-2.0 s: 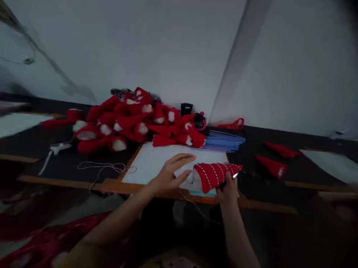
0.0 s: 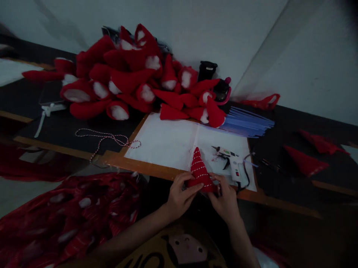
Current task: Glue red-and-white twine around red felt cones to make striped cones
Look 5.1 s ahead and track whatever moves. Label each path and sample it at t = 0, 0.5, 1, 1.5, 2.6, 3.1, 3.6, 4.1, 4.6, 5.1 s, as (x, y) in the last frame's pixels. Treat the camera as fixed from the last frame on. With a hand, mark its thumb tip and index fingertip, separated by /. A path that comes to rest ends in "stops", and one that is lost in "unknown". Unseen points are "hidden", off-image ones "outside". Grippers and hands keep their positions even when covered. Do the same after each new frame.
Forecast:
white hot glue gun: (233, 162) (233, 162) (233, 162) (233, 162) (255, 165) (245, 217) (240, 215) (239, 209) (233, 201) (238, 194)
left hand: (194, 189)/(204, 185) (196, 191)/(206, 187) (198, 192)/(208, 188) (197, 189)/(210, 188) (199, 182)/(208, 182) (204, 184)/(208, 180) (202, 183)/(207, 181) stops
right hand: (212, 189)/(210, 178) (213, 188)/(211, 183) (214, 187)/(210, 181) (217, 185)/(214, 178) (245, 176)/(244, 168) (233, 222)/(230, 215) (228, 219)/(224, 215) (229, 214)/(226, 208) (224, 206)/(222, 203) (229, 201)/(226, 199)

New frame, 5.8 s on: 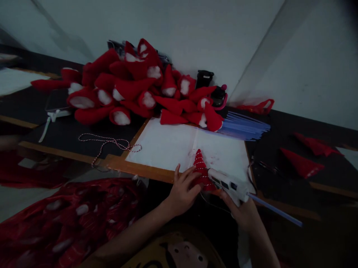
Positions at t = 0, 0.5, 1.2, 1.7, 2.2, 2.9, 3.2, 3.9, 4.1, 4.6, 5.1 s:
white hot glue gun: (229, 186) (228, 179) (229, 176) (227, 171) (236, 172) (246, 227) (244, 222) (251, 218) (260, 202) (245, 172) (245, 172)
red-and-white twine strand: (213, 207) (213, 207) (213, 207) (213, 207) (213, 207) (213, 207) (213, 207) (213, 207) (213, 207) (213, 207) (208, 194)
left hand: (199, 187)/(202, 187) (199, 187)/(201, 188) (200, 187)/(203, 186) (199, 187)/(202, 187) (198, 186)/(204, 184) (198, 185)/(206, 182) (204, 181)/(212, 179) (208, 180)/(215, 179) (208, 182)/(214, 178) (199, 188)/(204, 186) (202, 198)/(205, 198)
right hand: (223, 193)/(218, 184) (221, 184)/(219, 174) (224, 181)/(221, 179) (221, 175)/(218, 177) (233, 173)/(231, 174) (234, 230)/(236, 230) (232, 225)/(234, 226) (239, 221)/(244, 223) (250, 201)/(247, 202) (266, 184)/(260, 180) (215, 203)/(210, 213)

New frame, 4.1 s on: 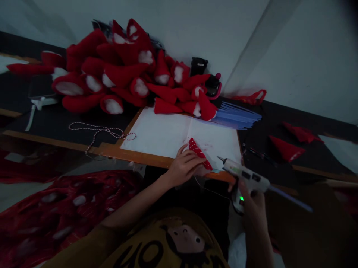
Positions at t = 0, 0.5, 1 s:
white hot glue gun: (246, 179) (234, 155) (234, 155)
red-and-white twine strand: (207, 189) (207, 189) (200, 176)
left hand: (200, 165)/(206, 160) (191, 170)/(196, 168) (194, 178)/(197, 178)
right hand: (237, 179)/(235, 182) (252, 164)/(247, 162) (206, 182)/(202, 191)

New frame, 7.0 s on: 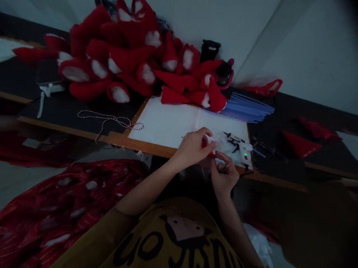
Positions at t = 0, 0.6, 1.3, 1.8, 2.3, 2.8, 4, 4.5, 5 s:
red felt cone with twine stripes: (208, 144) (203, 145) (204, 146) (204, 146) (203, 149) (193, 149) (113, 177) hidden hidden
red-and-white twine strand: (204, 171) (198, 156) stops
small thread snips: (223, 168) (223, 165) (229, 162) (231, 163) (223, 172) (203, 176) (204, 159) (217, 154) (226, 150)
left hand: (215, 144)/(213, 140) (207, 161)/(212, 158) (203, 156)/(204, 156) (205, 162)/(211, 155) (195, 160)/(196, 157) (180, 172)/(181, 161) (87, 184)/(84, 183) unknown
right hand: (214, 159)/(215, 154) (214, 158)/(213, 154) (212, 158)/(213, 156) (214, 157)/(216, 156) (214, 165)/(216, 156) (198, 170)/(195, 159) (215, 140)/(208, 128) unknown

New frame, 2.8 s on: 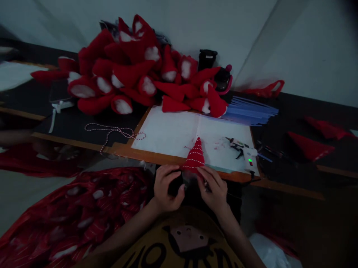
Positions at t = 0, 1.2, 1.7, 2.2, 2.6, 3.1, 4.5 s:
red felt cone with twine stripes: (195, 157) (117, 188) hidden hidden hidden hidden hidden
white hot glue gun: (248, 156) (248, 156) (248, 156) (248, 156) (248, 156) (269, 155) (259, 179)
plain red felt cone: hidden hidden hidden hidden (139, 97) (155, 134) (190, 154)
small thread snips: (206, 185) (205, 171) (218, 164) (228, 158) hidden hidden hidden
left hand: (183, 182)/(182, 171) (93, 196)/(90, 195) unknown
right hand: (201, 179)/(197, 168) (215, 151)/(207, 139) unknown

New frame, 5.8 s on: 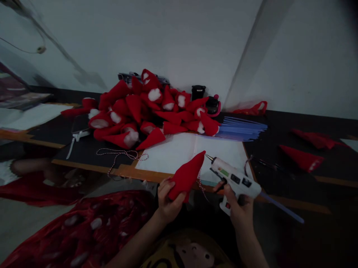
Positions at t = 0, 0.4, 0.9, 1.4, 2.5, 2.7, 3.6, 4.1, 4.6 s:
white hot glue gun: (235, 181) (232, 164) (229, 167) stops
plain red felt cone: hidden (171, 169) (176, 166) (184, 175) (181, 179) (181, 180) (174, 191) (175, 191) (175, 184)
red-and-white twine strand: (201, 186) (201, 186) (190, 176) (201, 175) (183, 172) (180, 173) (174, 178) (172, 180) (164, 178)
small thread snips: hidden hidden hidden (214, 162) (197, 152) (195, 152) (197, 162) (200, 163) (201, 167)
right hand: (225, 183)/(223, 186) (232, 161)/(236, 169) (195, 176)/(194, 176) (204, 164)/(199, 161) (193, 159)/(185, 154) (191, 160)/(183, 154) (184, 165)/(184, 167) stops

